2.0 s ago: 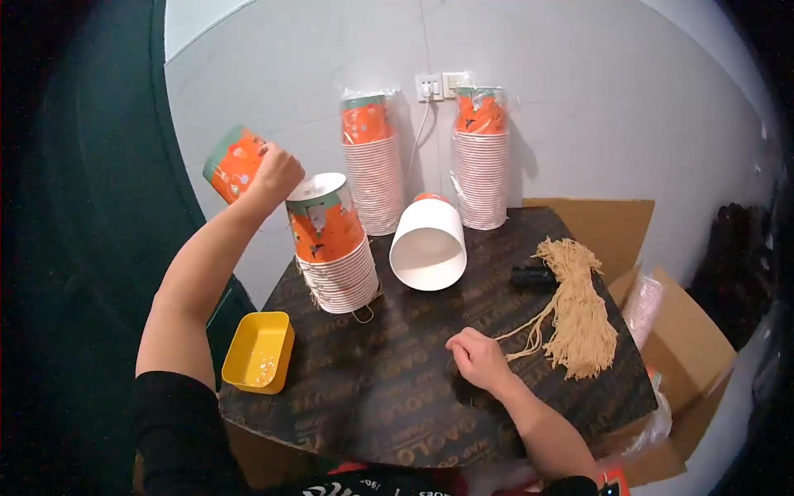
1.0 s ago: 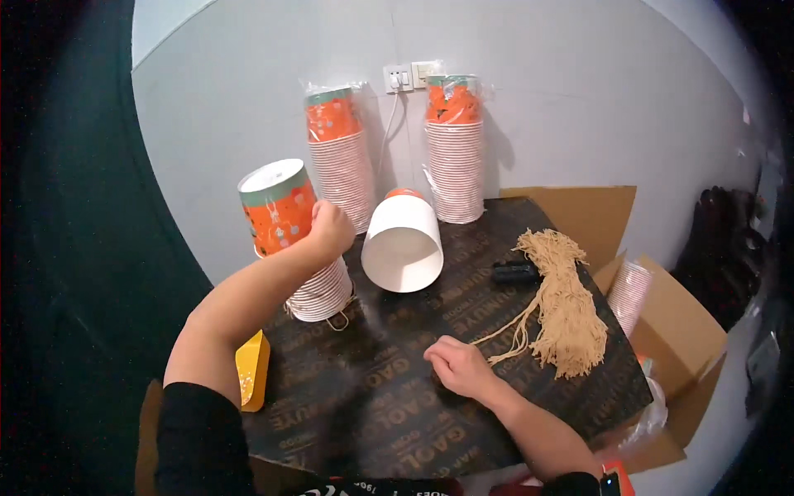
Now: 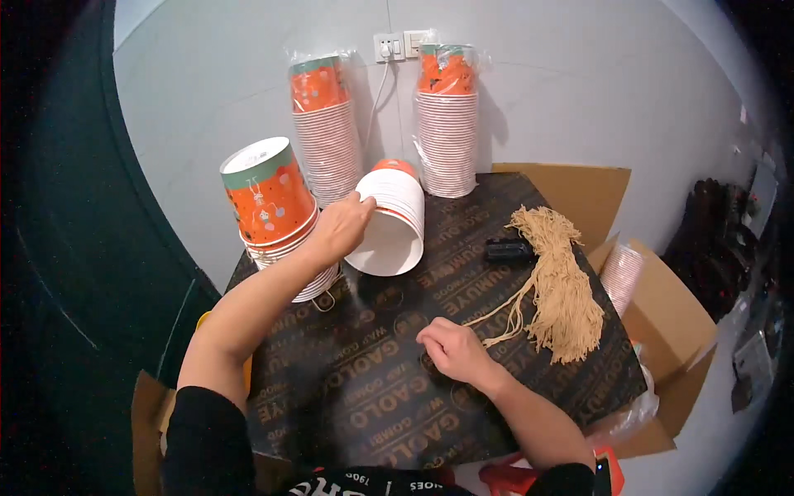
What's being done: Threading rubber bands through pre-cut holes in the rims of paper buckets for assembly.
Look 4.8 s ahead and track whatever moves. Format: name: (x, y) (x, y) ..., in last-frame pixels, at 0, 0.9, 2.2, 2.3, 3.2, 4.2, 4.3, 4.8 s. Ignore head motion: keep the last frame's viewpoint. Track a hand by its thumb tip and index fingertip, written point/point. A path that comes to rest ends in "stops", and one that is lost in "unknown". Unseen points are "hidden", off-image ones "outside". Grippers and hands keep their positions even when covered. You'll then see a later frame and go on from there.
orange paper bucket with green base: (385, 239) (371, 258) (318, 320) (319, 320) (324, 318) (313, 306) stops
single tan string: (491, 312) (491, 312) (491, 312) (491, 312) (480, 307) (402, 365) (412, 366) (434, 352)
left hand: (355, 220)/(363, 209) (314, 249)/(321, 227) (288, 364)/(288, 350) (292, 365)/(292, 351) (315, 355)/(308, 341) (378, 378)/(378, 384) (378, 381)/(376, 387) (374, 379)/(373, 379)
right hand: (427, 338)/(423, 338) (429, 333)/(425, 334) (530, 316)/(524, 310) (526, 320)/(520, 314) (464, 332)/(466, 331) (406, 367)/(403, 357) (400, 373)/(392, 359) (390, 378)/(390, 375)

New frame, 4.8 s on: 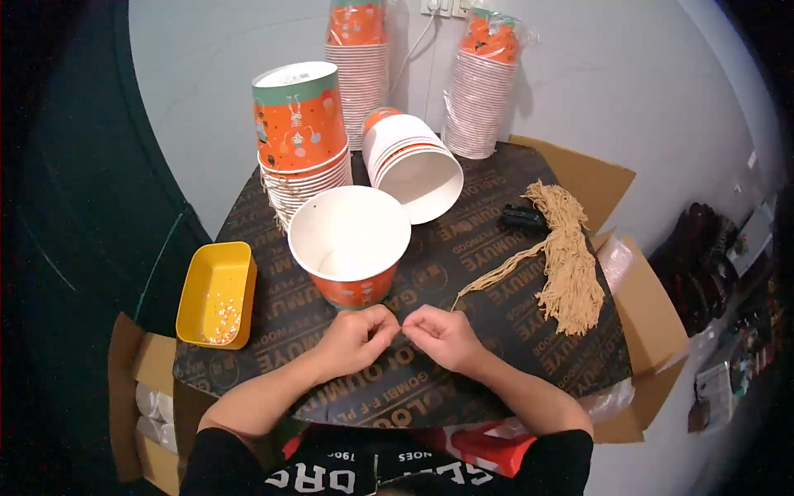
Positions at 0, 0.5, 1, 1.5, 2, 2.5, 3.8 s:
orange paper bucket with green base: (350, 246) (350, 246) (356, 268) (354, 289) (355, 289) (353, 293) (326, 316)
single tan string: (452, 308) (453, 292) (466, 314) (474, 333) (474, 333) (474, 333) (461, 346)
left hand: (393, 330)/(390, 330) (370, 294)/(364, 284) (345, 305)/(345, 302) (341, 333)/(344, 331) (342, 336)/(344, 334) (342, 343)/(343, 342) (372, 347)/(360, 348)
right hand: (408, 330)/(407, 327) (422, 293)/(425, 295) (419, 323)/(425, 324) (407, 343)/(416, 342) (410, 338)/(413, 341) (404, 334)/(408, 336) (395, 356)/(399, 354)

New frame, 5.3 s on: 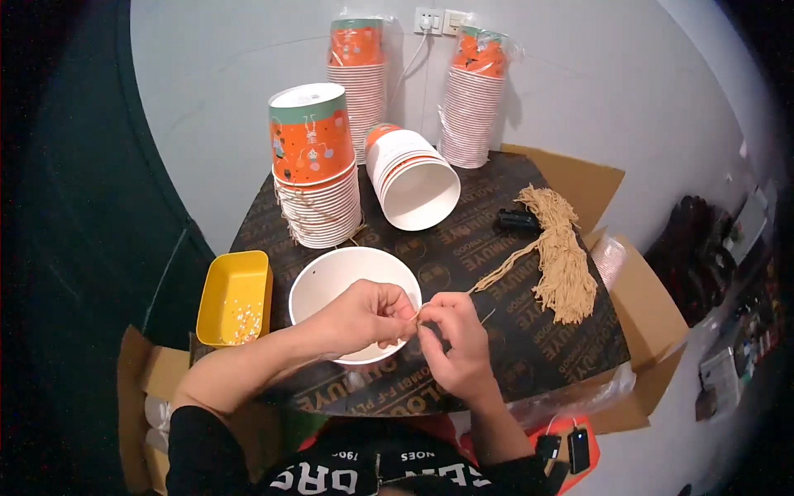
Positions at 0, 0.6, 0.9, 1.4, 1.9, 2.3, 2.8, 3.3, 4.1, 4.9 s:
single tan string: (428, 321) (424, 317) (423, 314) (424, 309) (425, 304) (426, 309) (419, 324) (416, 319) (415, 322) (443, 336)
left hand: (413, 331)/(409, 330) (403, 327)/(400, 318) (406, 319)/(401, 309) (408, 317)/(405, 312) (409, 317)/(404, 312) (400, 308)/(393, 306) (396, 310)/(390, 305) (404, 325)/(398, 320) (401, 309)/(402, 308) (395, 322)/(394, 320)
right hand: (424, 330)/(426, 315) (416, 324)/(414, 314) (416, 322)/(415, 310) (421, 319)/(411, 305) (415, 323)/(414, 317) (417, 333)/(419, 330) (425, 328)/(427, 325) (414, 316)/(418, 313) (415, 320)/(410, 319) (474, 315)/(468, 315)

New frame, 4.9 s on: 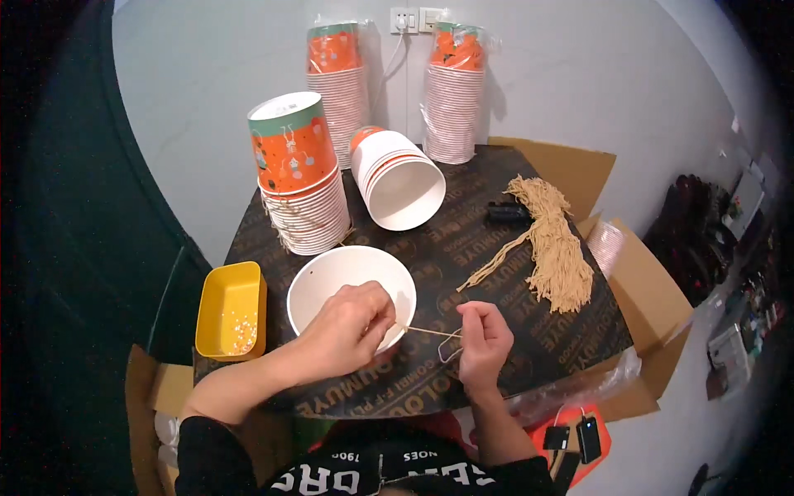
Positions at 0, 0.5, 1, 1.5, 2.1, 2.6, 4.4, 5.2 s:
orange paper bucket with green base: (351, 301) (349, 299) (388, 386) (358, 291) (340, 299) stops
single tan string: (434, 334) (430, 333) (451, 333) (412, 285) (413, 303) (403, 284) (381, 280) (381, 280)
left hand: (384, 322)/(382, 321) (386, 311)/(388, 309) (310, 388)/(325, 382) (350, 359)/(358, 347) (381, 365)/(382, 345) (402, 378)/(395, 379) (329, 321)/(327, 328) (346, 303)/(342, 305)
right hand: (465, 311)/(460, 310) (410, 338)/(411, 324) (445, 338)/(443, 353) (475, 313)/(467, 323) (493, 310)/(480, 323) (444, 322)/(440, 307) (404, 332)/(408, 332) (397, 325)/(402, 322)

